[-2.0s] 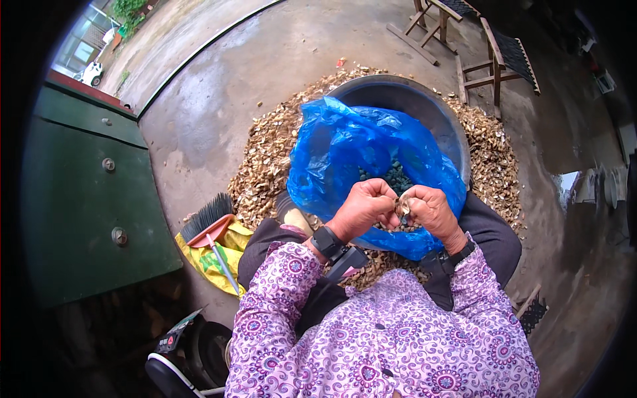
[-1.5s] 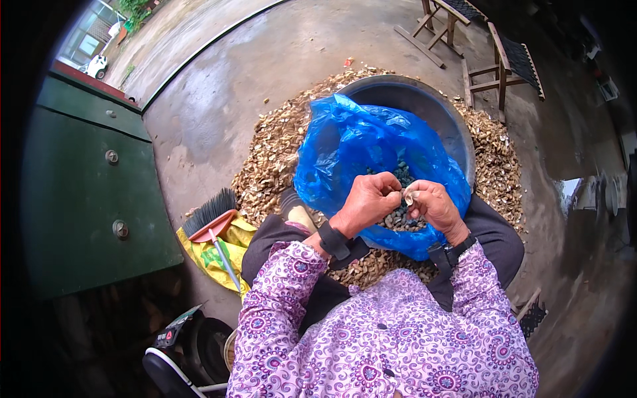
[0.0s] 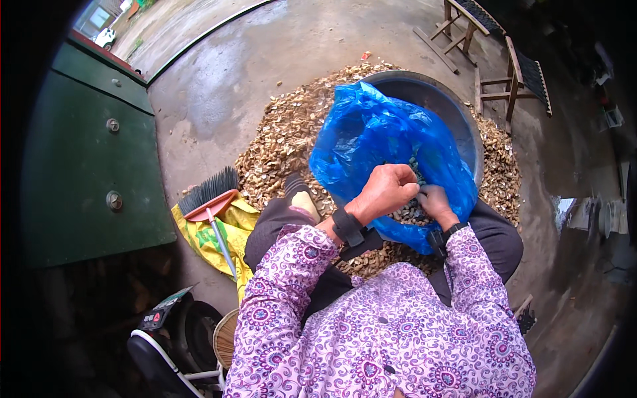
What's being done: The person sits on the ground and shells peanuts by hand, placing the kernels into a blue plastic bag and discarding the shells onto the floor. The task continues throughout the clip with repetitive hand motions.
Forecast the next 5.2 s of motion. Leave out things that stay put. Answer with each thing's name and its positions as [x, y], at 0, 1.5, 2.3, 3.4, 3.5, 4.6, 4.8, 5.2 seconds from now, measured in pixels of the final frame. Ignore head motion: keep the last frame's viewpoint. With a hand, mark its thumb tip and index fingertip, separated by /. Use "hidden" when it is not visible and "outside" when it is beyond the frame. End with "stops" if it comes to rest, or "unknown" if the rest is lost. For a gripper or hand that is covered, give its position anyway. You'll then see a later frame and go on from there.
peanut pod: hidden [414, 200] [415, 201] [428, 194] [428, 194] hidden hidden hidden
peanut pod: hidden hidden hidden hidden hidden [411, 199] [428, 194] [416, 220]
left hand: [414, 186]/[412, 184] [414, 201]/[411, 201] [416, 197]/[413, 199] [422, 200]/[420, 193] [422, 199]/[420, 193] [412, 202]/[408, 201] [427, 196]/[422, 196] [416, 219]/[411, 218]
right hand: [416, 194]/[415, 188] [417, 204]/[414, 203] [420, 201]/[414, 201] [446, 185]/[439, 184] [465, 180]/[456, 178] [413, 202]/[409, 196] [432, 195]/[428, 186] [425, 218]/[418, 215]

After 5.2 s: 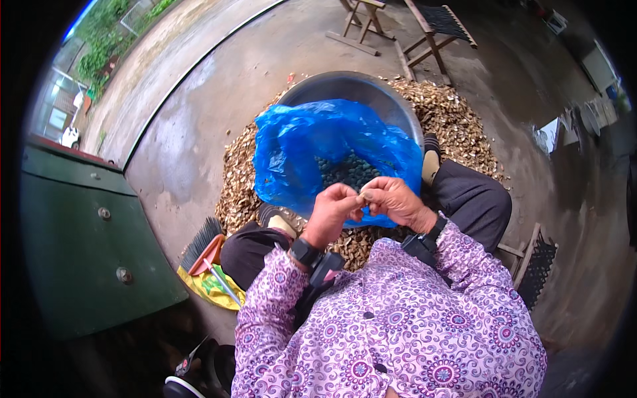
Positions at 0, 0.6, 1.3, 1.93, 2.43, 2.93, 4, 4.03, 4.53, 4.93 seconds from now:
peanut pod: [361, 197] [361, 230] [345, 203] [353, 220] [345, 218] [328, 206] [269, 197] [269, 197] [269, 197] [278, 184]
left hand: [361, 196]/[357, 197] [358, 230]/[357, 231] [346, 202]/[342, 201] [352, 220]/[351, 219] [347, 216]/[344, 216] [332, 208]/[327, 209] [270, 203]/[272, 201] [270, 203]/[272, 201] [271, 202]/[273, 201] [276, 188]/[278, 186]
right hand: [368, 191]/[363, 192] [365, 225]/[360, 230] [352, 201]/[346, 205] [357, 220]/[352, 225] [352, 217]/[347, 223] [334, 207]/[329, 210] [269, 201]/[268, 207] [269, 202]/[269, 207] [271, 204]/[269, 210] [286, 192]/[280, 188]

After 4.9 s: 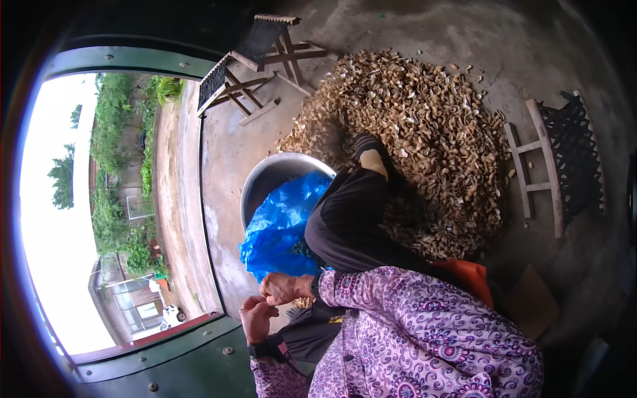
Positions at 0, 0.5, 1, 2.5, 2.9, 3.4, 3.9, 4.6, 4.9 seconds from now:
left hand: [266, 302]/[266, 300] [279, 290]/[275, 293] [271, 279]/[272, 279] outside/[241, 395] outside outside [272, 288]/[280, 284] [311, 208]/[309, 204] [327, 190]/[321, 186]
right hand: [272, 300]/[271, 298] [274, 279]/[277, 277] [291, 245]/[296, 242] [297, 166]/[287, 182] [309, 178]/[306, 191] [307, 238]/[313, 237] [327, 237]/[331, 235] [297, 238]/[302, 243] [318, 166]/[320, 176]

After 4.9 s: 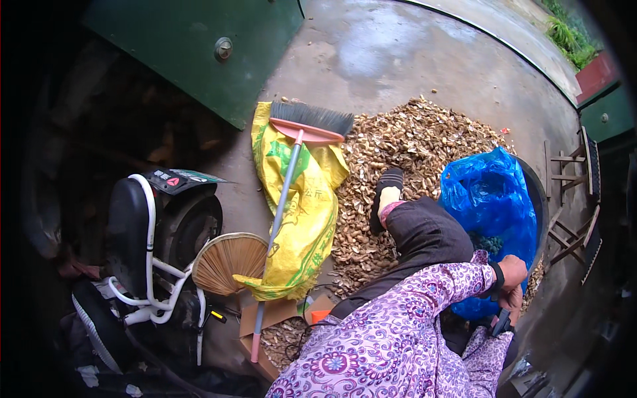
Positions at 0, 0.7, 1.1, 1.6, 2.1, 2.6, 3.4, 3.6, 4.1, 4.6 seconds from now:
peanut pod: hidden hidden hidden hidden [496, 274] [489, 269] [488, 259] [495, 257] hidden hidden
left hand: [508, 284]/[512, 279] [519, 280]/[521, 276] [518, 279]/[520, 276] [506, 273]/[508, 268] [499, 275]/[496, 270] [490, 271]/[488, 266] [497, 245]/[496, 244] [497, 250]/[495, 249] [503, 252]/[500, 248] [502, 254]/[499, 253]
right hand: [519, 272]/[513, 268] [524, 283]/[520, 281] [524, 281]/[521, 273] [514, 275]/[509, 270] [496, 275]/[492, 270] [487, 272]/[487, 267] [490, 260]/[488, 260] [499, 257]/[495, 254] [553, 296]/[549, 279] [490, 276]/[490, 271]

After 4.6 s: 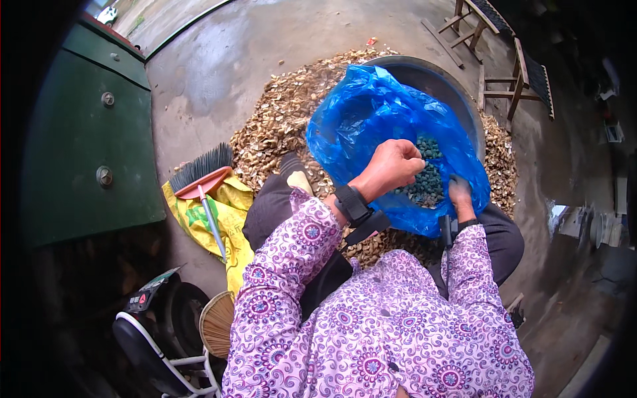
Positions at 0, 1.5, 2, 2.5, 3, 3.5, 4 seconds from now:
right hand: [450, 179]/[449, 173] [410, 172]/[412, 170] [420, 181]/[418, 168] [427, 180]/[428, 164] [427, 176]/[423, 170] [422, 177]/[418, 173] [421, 176]/[416, 173]

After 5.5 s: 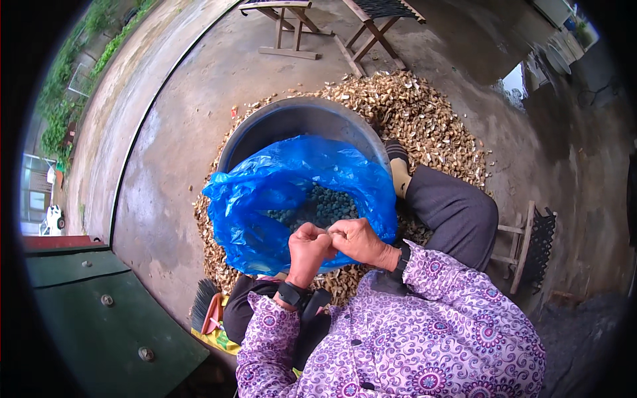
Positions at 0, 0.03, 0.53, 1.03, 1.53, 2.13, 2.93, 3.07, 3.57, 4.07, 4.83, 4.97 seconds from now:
peanut pod: [329, 234] [329, 233] [334, 217] hidden hidden hidden hidden hidden hidden hidden hidden hidden
peanut pod: hidden hidden hidden hidden hidden hidden [309, 233] [308, 234] [312, 238] [314, 240] [320, 222] hidden
left hand: [328, 237]/[327, 239] [327, 235]/[325, 238] [305, 225]/[306, 225] [319, 231]/[318, 226] [339, 277]/[340, 265] [304, 242]/[304, 236] [308, 239]/[307, 237] [308, 239]/[307, 236] [313, 239]/[311, 239] [312, 239]/[309, 241] [319, 232]/[315, 229] [312, 230]/[310, 223]
right hand: [333, 236]/[332, 237] [333, 235]/[331, 236] [334, 215]/[334, 220] [328, 207]/[329, 212] [334, 211]/[334, 210] [321, 231]/[326, 224] [315, 236]/[311, 230] [314, 234]/[310, 230] [317, 239]/[314, 234] [315, 239]/[313, 236] [321, 217]/[320, 219] [376, 149]/[354, 159]

